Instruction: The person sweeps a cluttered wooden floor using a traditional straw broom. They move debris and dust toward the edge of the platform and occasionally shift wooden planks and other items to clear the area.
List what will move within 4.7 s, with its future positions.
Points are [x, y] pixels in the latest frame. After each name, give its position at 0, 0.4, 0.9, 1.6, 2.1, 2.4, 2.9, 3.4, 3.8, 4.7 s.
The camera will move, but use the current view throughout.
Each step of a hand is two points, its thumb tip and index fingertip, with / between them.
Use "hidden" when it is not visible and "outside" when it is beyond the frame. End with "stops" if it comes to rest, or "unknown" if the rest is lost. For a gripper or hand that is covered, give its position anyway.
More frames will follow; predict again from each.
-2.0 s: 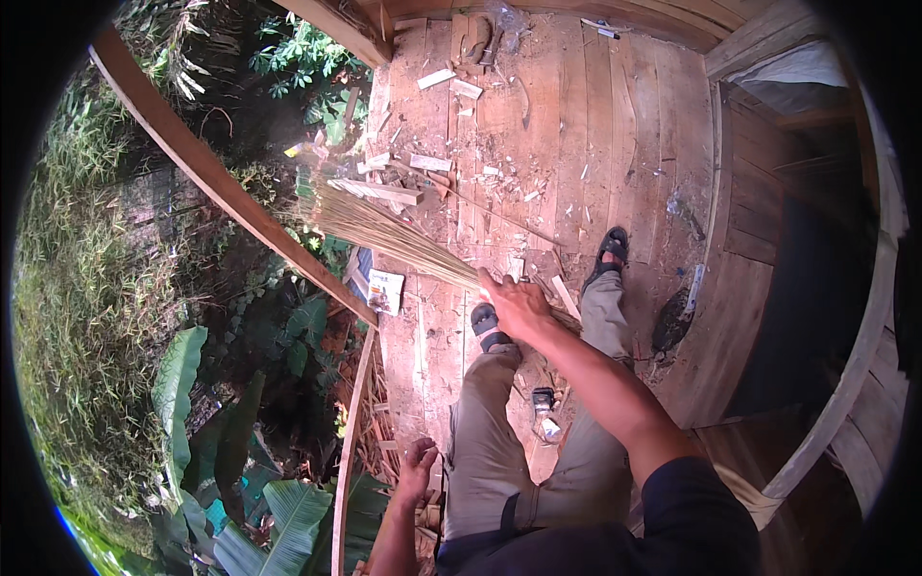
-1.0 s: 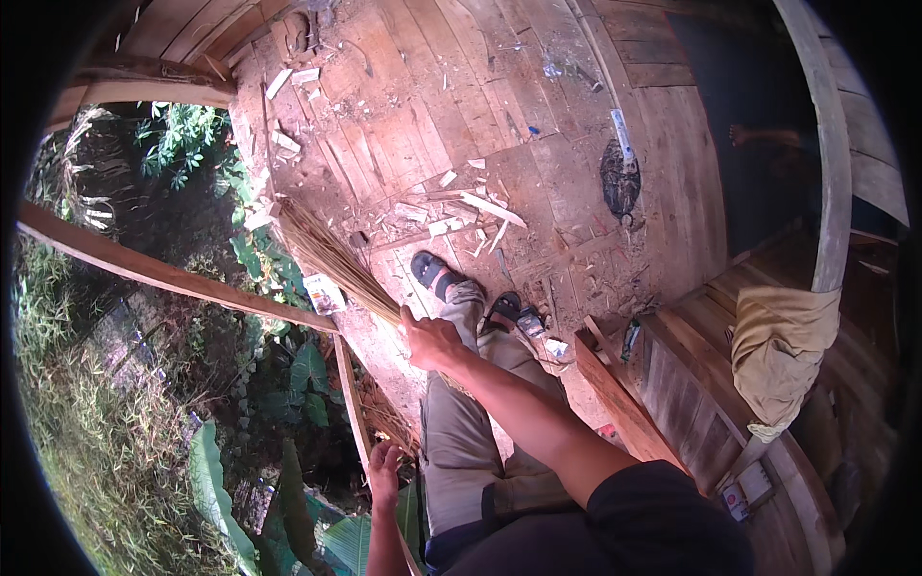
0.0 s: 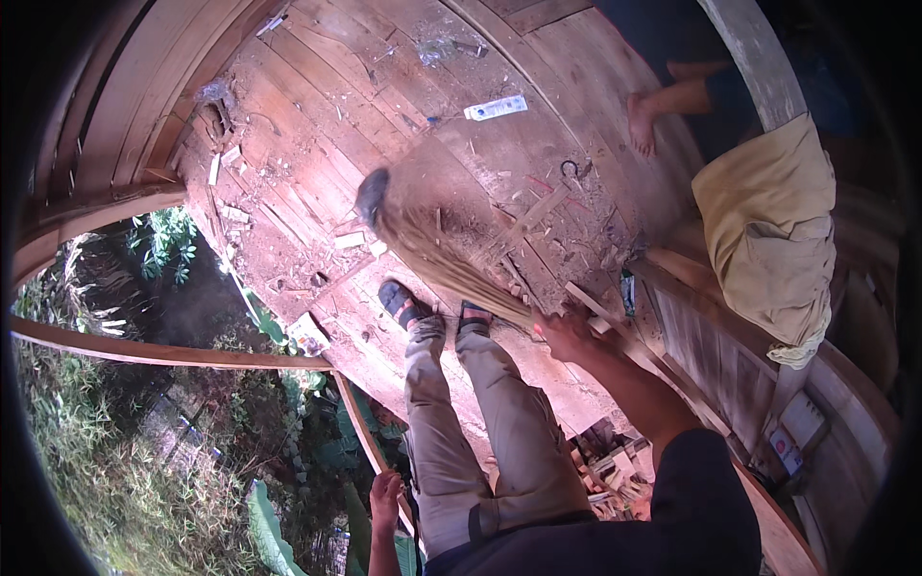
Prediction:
straw broom: [454, 274] [566, 201] [543, 168] [573, 115] [460, 140] [430, 214] [465, 144] [296, 220] [358, 201] [361, 63]
flat white and blue package: [496, 108] [375, 198] [280, 296] stops
left hand: [395, 477]/[394, 472] [387, 446]/[376, 438] [412, 422]/[395, 408] [415, 416]/[399, 406] [411, 408]/[398, 399] [412, 409]/[400, 400] [394, 429]/[380, 421] [375, 431]/[365, 424] [374, 433]/[365, 427] [329, 421]/[328, 418]
right hand: [558, 339]/[545, 306] [629, 303]/[638, 285] [562, 252]/[569, 236] [599, 193]/[605, 170] [538, 231]/[531, 188] [482, 294]/[481, 263] [551, 253]/[543, 204] [377, 241]/[358, 215] [392, 290]/[387, 247] [476, 120]/[443, 70]

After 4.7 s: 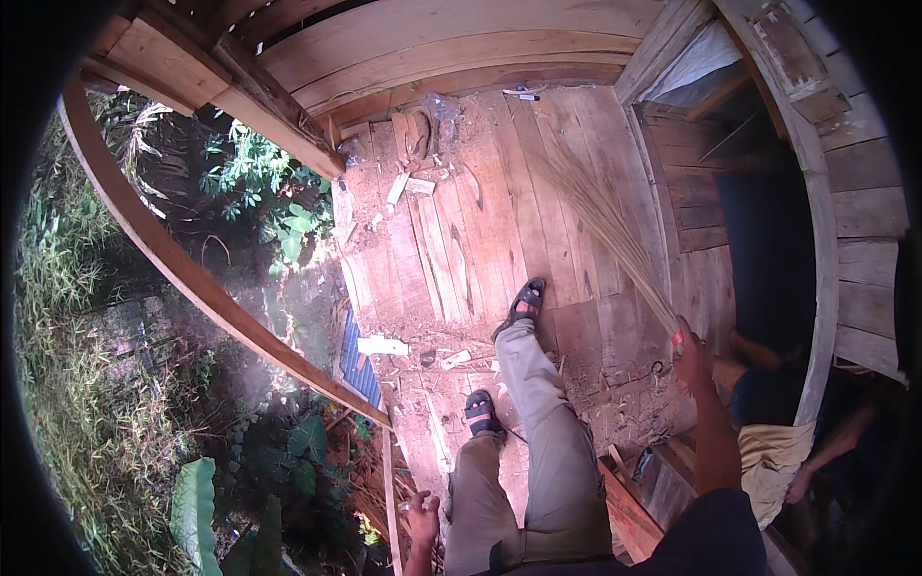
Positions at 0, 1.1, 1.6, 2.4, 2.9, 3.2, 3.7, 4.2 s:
straw broom: [627, 252] [645, 180] [551, 235] [468, 284] [516, 157] [423, 222] [427, 168] [557, 148]
left hand: [436, 500]/[427, 495] [407, 440]/[390, 438] [422, 431]/[407, 432] [416, 415]/[403, 414] [397, 372]/[390, 373] [350, 378]/[347, 377] [357, 373]/[356, 375] [363, 364]/[362, 367]
right hand: [675, 355]/[679, 314] [643, 242]/[655, 221] [643, 304]/[631, 267] [554, 285]/[532, 264] [529, 224]/[538, 195] [521, 271]/[503, 236] [465, 219]/[468, 191] [598, 220]/[598, 183]

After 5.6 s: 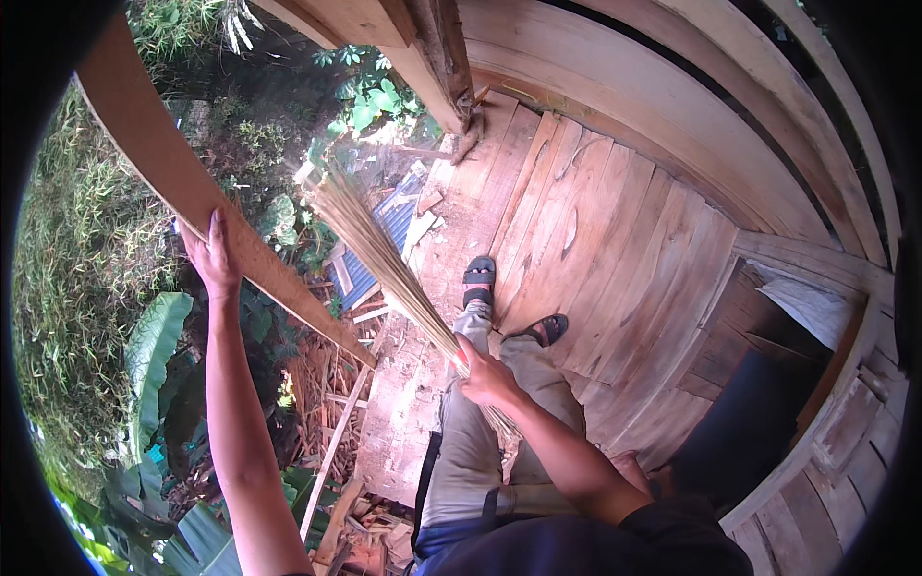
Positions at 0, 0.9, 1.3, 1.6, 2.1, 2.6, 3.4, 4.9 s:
straw broom: [403, 288] [434, 278] [571, 252] [430, 259] [629, 291] [520, 227] [551, 305] [449, 240]
left hand: [222, 215]/[197, 196] [256, 223]/[233, 204] [247, 229]/[238, 211] [236, 232]/[221, 204] [226, 232]/[217, 201] [206, 233]/[205, 202] [246, 210]/[233, 198] [595, 437]/[596, 432]
right hand: [466, 380]/[468, 331] [484, 373]/[494, 320] [547, 337]/[570, 310] [451, 321]/[455, 291] [628, 401]/[648, 367] [561, 307]/[564, 268] [579, 376]/[584, 337] [499, 226]/[476, 200]

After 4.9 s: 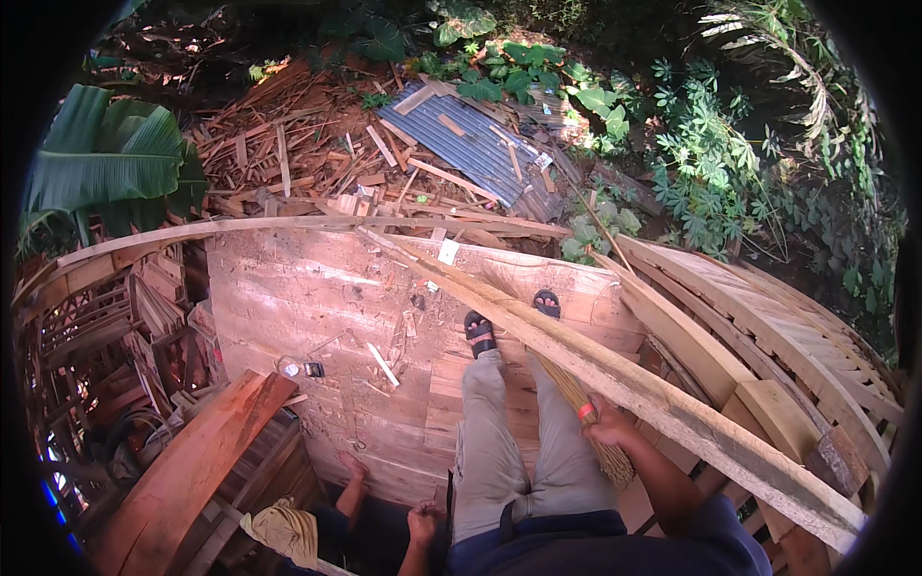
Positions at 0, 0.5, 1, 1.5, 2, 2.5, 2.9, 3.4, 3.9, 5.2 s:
straw broom: [559, 374] [592, 379] [475, 453] [414, 424] [462, 433] [394, 385] [539, 388] [487, 400] [456, 421] [495, 391]
left hand: [437, 507]/[439, 506] [491, 501]/[493, 498] [523, 521]/[525, 516] [535, 541]/[537, 535] [506, 533]/[508, 526] [501, 551]/[505, 546] [500, 534]/[503, 529] [502, 530]/[505, 525] [487, 527]/[491, 521] [458, 530]/[459, 525]
right hand: [584, 434]/[594, 395] [625, 448]/[630, 425] [535, 486]/[521, 461] [435, 452]/[439, 435] [478, 475]/[483, 447] [411, 420]/[419, 397] [542, 442]/[553, 411] [526, 432]/[526, 417] [501, 456]/[502, 443] [518, 437]/[521, 434]

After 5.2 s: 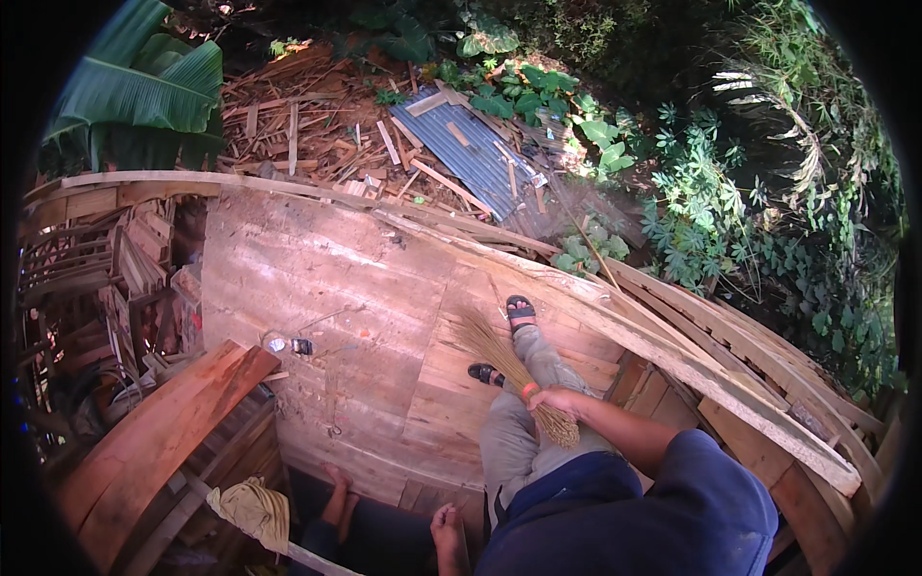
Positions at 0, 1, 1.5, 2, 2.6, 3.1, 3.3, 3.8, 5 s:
straw broom: [509, 367] [367, 469] [385, 483] [390, 510] [396, 478] outside [386, 558] [384, 534] [332, 442]
left hand: [454, 509]/[454, 504] [421, 436]/[430, 437] [423, 452]/[436, 449] [414, 472]/[428, 471] [425, 493]/[399, 483] [401, 503]/[386, 497] [408, 507]/[393, 501] [419, 500]/[408, 497] [376, 522]/[365, 522]
right hand: [528, 410]/[528, 410] [450, 510]/[447, 502] [436, 531]/[424, 527] [418, 554]/[394, 550] [364, 567]/[343, 567] outside outside [375, 569]/[367, 554] [401, 463]/[399, 431]

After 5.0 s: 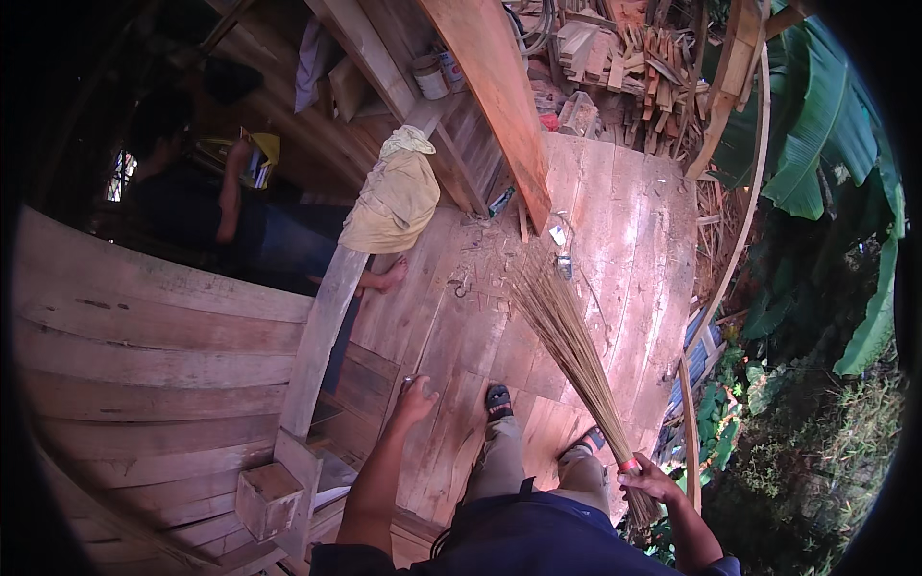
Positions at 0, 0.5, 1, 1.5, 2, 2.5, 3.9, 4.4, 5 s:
straw broom: [588, 382] [498, 403] [437, 348] [581, 329] [497, 376] [575, 373] [597, 412] [520, 381] [411, 327]
small black box: [565, 268] [565, 268] [565, 268] [606, 253] [671, 248] stops
left hand: [434, 395]/[425, 376] [364, 271]/[351, 239] [357, 264]/[351, 233] [350, 263]/[344, 235] [349, 263]/[343, 235] [351, 264]/[342, 236] [341, 247]/[326, 221] [354, 259]/[338, 231] [363, 267]/[346, 236]
right hand: [617, 480]/[622, 462] [515, 462]/[531, 452] [432, 374]/[439, 379] [568, 357]/[578, 359] [501, 422]/[511, 418] [548, 421]/[572, 416] [588, 450]/[599, 444] [529, 435]/[544, 418] [417, 370]/[425, 363]

